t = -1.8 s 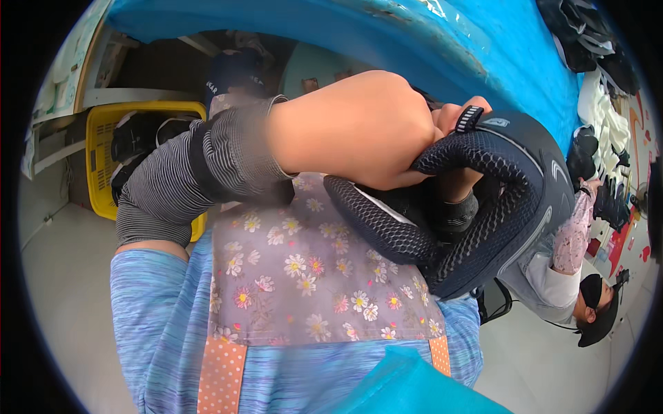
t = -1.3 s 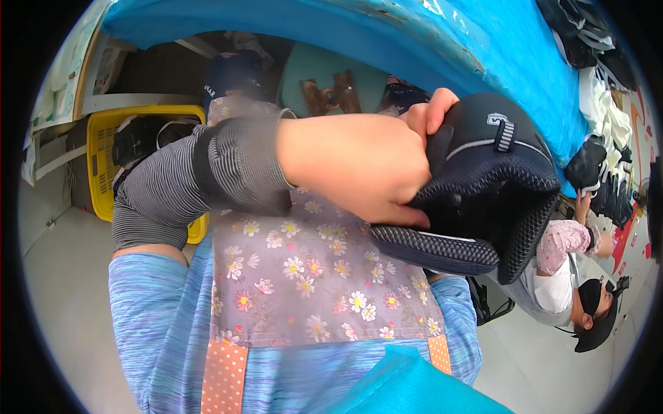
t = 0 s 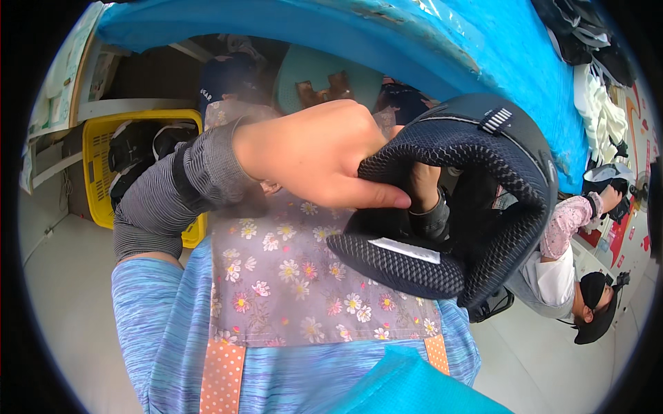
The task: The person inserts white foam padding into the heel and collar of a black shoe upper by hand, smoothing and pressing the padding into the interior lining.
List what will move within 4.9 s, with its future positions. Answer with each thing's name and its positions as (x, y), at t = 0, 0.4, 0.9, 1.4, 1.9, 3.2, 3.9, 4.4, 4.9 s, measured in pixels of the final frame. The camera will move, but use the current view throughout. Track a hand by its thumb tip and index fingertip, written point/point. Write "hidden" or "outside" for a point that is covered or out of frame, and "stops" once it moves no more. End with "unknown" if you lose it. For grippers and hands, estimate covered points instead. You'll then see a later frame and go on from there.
navy-black padded shoe upper: (471, 197) (442, 175) (430, 171) (467, 172) (447, 196) (481, 148) (486, 133) (471, 112) (446, 6)
left hand: (394, 208)/(374, 183) (388, 151)/(383, 144) (380, 165)/(357, 148) (409, 124)/(403, 113) (393, 144)/(374, 137) (382, 150)/(368, 141) (413, 130)/(380, 129) (392, 59)/(393, 56) (241, 36)/(314, 25)
right hand: (380, 162)/(377, 117) (443, 120)/(432, 70) (413, 126)/(405, 84) (400, 140)/(398, 104) (466, 147)/(481, 114) (462, 106)/(441, 92) (481, 105)/(452, 76) (472, 111)/(433, 76) (516, 41)/outside

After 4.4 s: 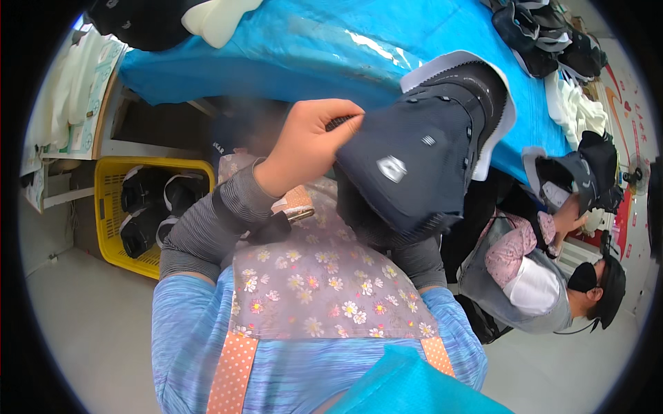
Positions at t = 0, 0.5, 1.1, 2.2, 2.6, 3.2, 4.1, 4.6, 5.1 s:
navy-black padded shoe upper: (430, 150) (390, 74) hidden outside hidden hidden hidden hidden hidden
black shoe upper with gray lining: hidden (538, 34) (538, 34) (538, 34) (538, 34) (538, 34) (538, 34) (538, 34) (524, 27)
white foam padding strip: (220, 14) (220, 14) (220, 14) (220, 14) (220, 14) (220, 14) outside outside outside
white foam padding strip: (222, 23) (222, 23) (222, 23) (222, 23) (222, 23) (222, 23) outside outside outside
left hand: (360, 121)/(362, 118) (264, 127)/(301, 110) unknown
right hand: (431, 149)/(398, 126) (455, 83)/(395, 61) unknown

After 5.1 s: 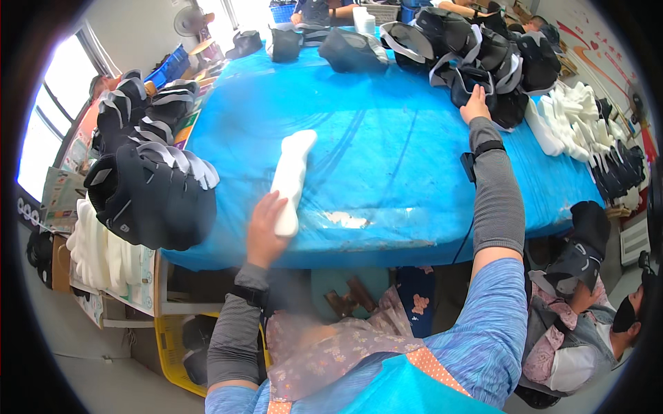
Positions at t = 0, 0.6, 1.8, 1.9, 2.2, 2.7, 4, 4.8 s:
black shoe upper with gray lining: (471, 86) (472, 107) (347, 237) stops
white foam padding strip: (291, 178) (292, 176) (305, 225) (310, 235) (404, 195) (317, 244) (340, 318) (385, 339)
white foam padding strip: (293, 183) (294, 181) (298, 231) (299, 236) (236, 191) (257, 201) stops
left hand: (287, 225)/(285, 200) (284, 223)/(285, 196) (276, 293)/(282, 252) (271, 296)/(284, 255) (208, 235)/(218, 220) (250, 278)/(232, 239) (320, 317)/(340, 276) (368, 364)/(349, 303)
right hand: (465, 105)/(477, 83) (486, 118)/(488, 119) (343, 294)/(329, 273) (360, 291)/(347, 269) (460, 268)/(467, 233) (414, 291)/(390, 262) (344, 326)/(351, 299) (410, 346)/(419, 319)

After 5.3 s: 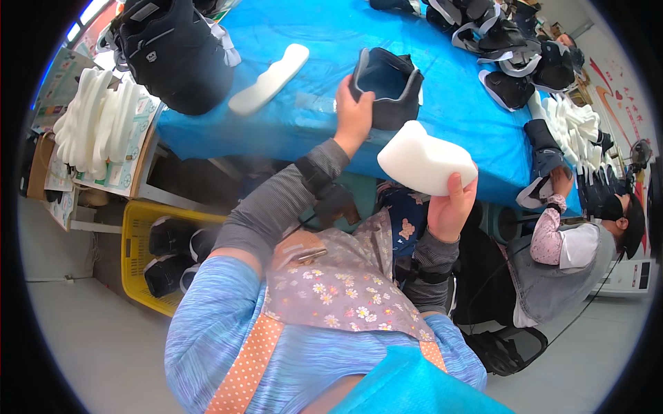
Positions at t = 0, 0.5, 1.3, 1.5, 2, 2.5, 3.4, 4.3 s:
black shoe upper with gray lining: (386, 89) (357, 112) (365, 113) (363, 107) (365, 105) (361, 105) (371, 102) (388, 102)
white foam padding strip: (426, 160) (388, 78) (389, 89) (376, 90) (362, 95) (359, 96) (354, 95) (358, 81)
left hand: (371, 92)/(353, 76) (319, 78)/(327, 73) (343, 103)/(335, 77) (341, 105)/(330, 86) (338, 111)/(328, 87) (337, 112)/(327, 88) (333, 86)/(328, 80) (353, 76)/(363, 57)
right hand: (459, 172)/(462, 155) (425, 82)/(416, 69) (409, 95)/(421, 79) (396, 103)/(411, 80) (377, 104)/(389, 85) (375, 105)/(385, 85) (370, 103)/(372, 86) (366, 81)/(373, 71)

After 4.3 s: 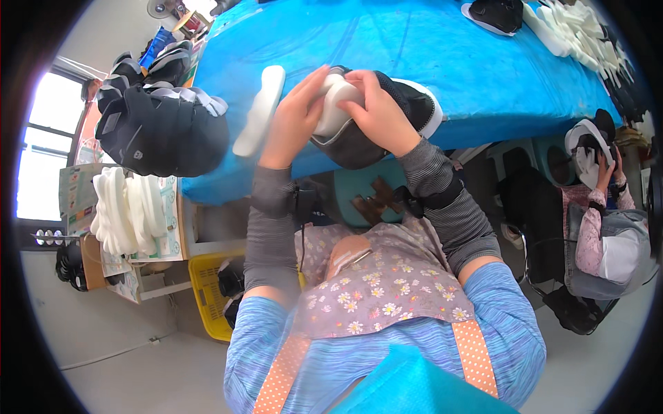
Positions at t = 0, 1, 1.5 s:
left hand: (327, 97)/(328, 70) (335, 83)/(328, 81) (319, 84)/(311, 57)
right hand: (343, 99)/(347, 80) (344, 114)/(340, 93) (342, 106)/(347, 95)

